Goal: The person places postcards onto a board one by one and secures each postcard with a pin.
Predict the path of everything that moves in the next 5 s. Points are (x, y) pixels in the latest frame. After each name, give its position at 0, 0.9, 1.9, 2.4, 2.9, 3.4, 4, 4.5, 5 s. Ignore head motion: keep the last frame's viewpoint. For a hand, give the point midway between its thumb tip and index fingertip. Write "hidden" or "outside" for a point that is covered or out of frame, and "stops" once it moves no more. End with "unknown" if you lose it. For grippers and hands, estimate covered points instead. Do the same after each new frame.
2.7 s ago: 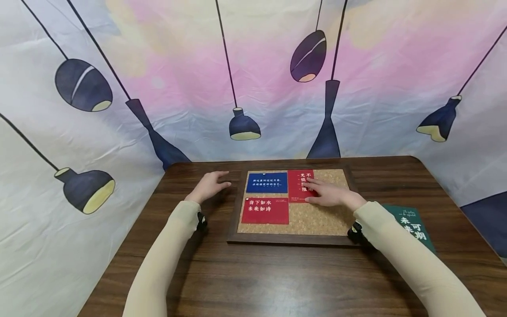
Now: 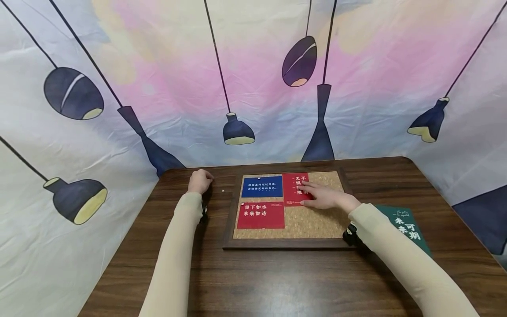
small metal pushpin: (212, 179) (244, 164) (284, 168) (286, 173) stops
left hand: (205, 179) (238, 162) (278, 164) (280, 168) stops

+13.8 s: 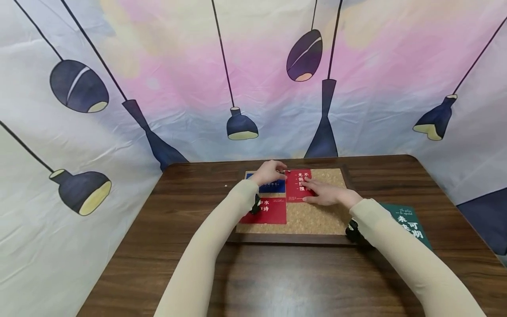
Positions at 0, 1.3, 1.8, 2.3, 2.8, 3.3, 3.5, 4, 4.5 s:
left hand: (280, 172) (235, 192) stops

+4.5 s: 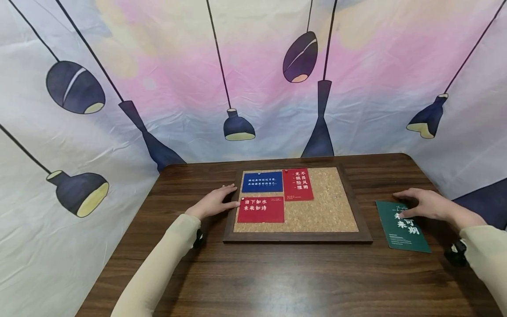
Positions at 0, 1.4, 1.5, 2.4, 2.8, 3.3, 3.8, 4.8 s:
green postcard: (402, 225) (400, 225) (400, 223) (394, 196) (374, 192) (347, 197) (334, 202) (335, 207)
right hand: (391, 206) (396, 206) (397, 203) (395, 169) (370, 167) (339, 173) (327, 180) (327, 187)

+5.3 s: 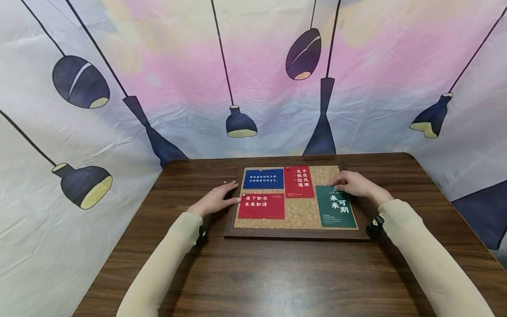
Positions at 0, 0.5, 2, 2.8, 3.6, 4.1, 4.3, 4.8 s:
left hand: (232, 192) (233, 192) (232, 193) (216, 181) (218, 183) (218, 182) (216, 181) (213, 177)
right hand: (327, 186) (326, 187) (332, 210) stops

